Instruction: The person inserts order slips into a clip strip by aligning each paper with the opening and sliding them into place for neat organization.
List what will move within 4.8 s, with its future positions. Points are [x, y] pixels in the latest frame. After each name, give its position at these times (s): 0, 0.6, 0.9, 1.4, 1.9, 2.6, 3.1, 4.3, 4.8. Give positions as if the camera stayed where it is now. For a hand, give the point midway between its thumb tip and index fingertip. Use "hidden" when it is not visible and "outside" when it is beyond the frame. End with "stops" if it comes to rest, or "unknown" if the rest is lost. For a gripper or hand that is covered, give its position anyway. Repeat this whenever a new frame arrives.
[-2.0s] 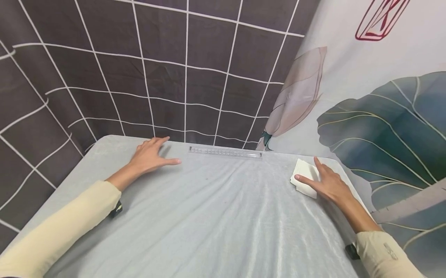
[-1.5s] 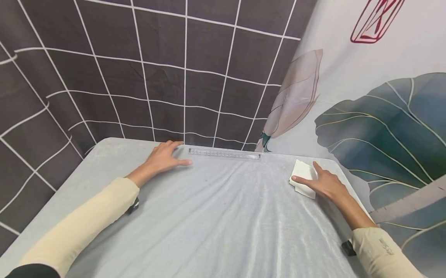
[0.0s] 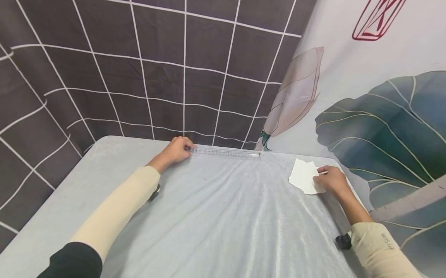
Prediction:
white paper order slip: [305, 176] [305, 172] [297, 168] [283, 166] [274, 167] [266, 168] [259, 169] [248, 168] [243, 167]
right hand: [323, 176] [320, 172] [310, 169] [295, 165] [285, 166] [276, 167] [268, 167] [257, 166] [252, 165]

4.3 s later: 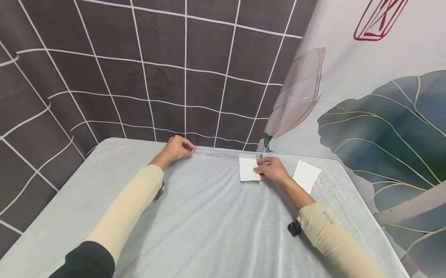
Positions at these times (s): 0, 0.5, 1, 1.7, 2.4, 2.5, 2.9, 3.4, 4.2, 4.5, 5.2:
white paper order slip: [249, 169] [245, 169] [239, 168] [230, 167] [224, 166] [223, 166] [223, 167] [224, 166] [222, 166] [218, 166] [212, 165]
right hand: [259, 167] [254, 166] [248, 166] [240, 165] [233, 164] [232, 164] [234, 166] [234, 165] [231, 166] [228, 165] [222, 165]

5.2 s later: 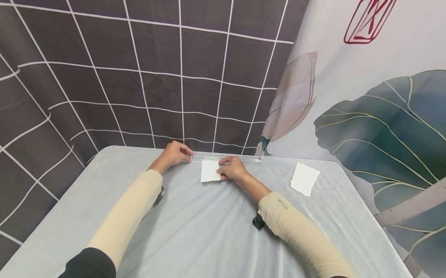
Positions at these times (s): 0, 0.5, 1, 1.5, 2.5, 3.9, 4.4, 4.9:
right hand: [220, 169] [215, 169] [215, 169] [218, 171] [238, 169] [275, 171] [290, 171] [302, 179]

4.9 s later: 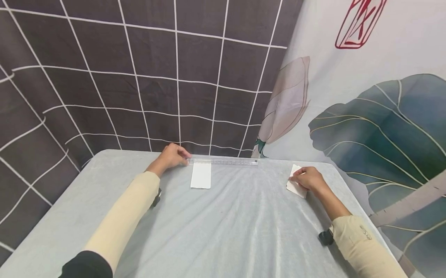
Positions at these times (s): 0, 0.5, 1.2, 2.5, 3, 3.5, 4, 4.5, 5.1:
white paper order slip: [300, 181] [300, 181] [301, 182] [299, 175] [299, 173] [287, 169] [275, 170] [268, 170] [265, 174]
right hand: [298, 180] [304, 182] [310, 182] [314, 171] [312, 168] [300, 167] [287, 168] [278, 169] [276, 172]

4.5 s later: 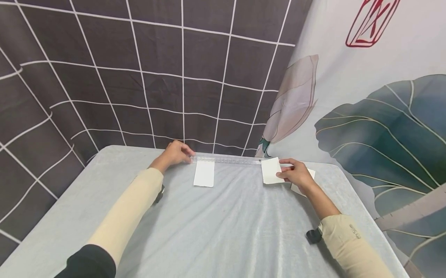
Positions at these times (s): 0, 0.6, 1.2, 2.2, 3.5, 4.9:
white paper order slip: [272, 171] [270, 174] [263, 174] [251, 173] [235, 172] [226, 173]
right hand: [283, 169] [280, 172] [273, 172] [259, 171] [244, 169] [236, 169]

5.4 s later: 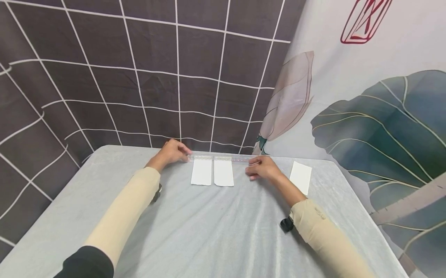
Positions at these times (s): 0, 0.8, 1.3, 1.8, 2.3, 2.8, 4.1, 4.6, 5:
white paper order slip: [300, 178] [300, 178] [300, 178] [300, 178] [300, 178] [300, 178] [294, 172] [287, 169] [280, 170]
right hand: [250, 167] [279, 168] [297, 170] [303, 175] [310, 175] [310, 180] [308, 170] [300, 167] [291, 167]

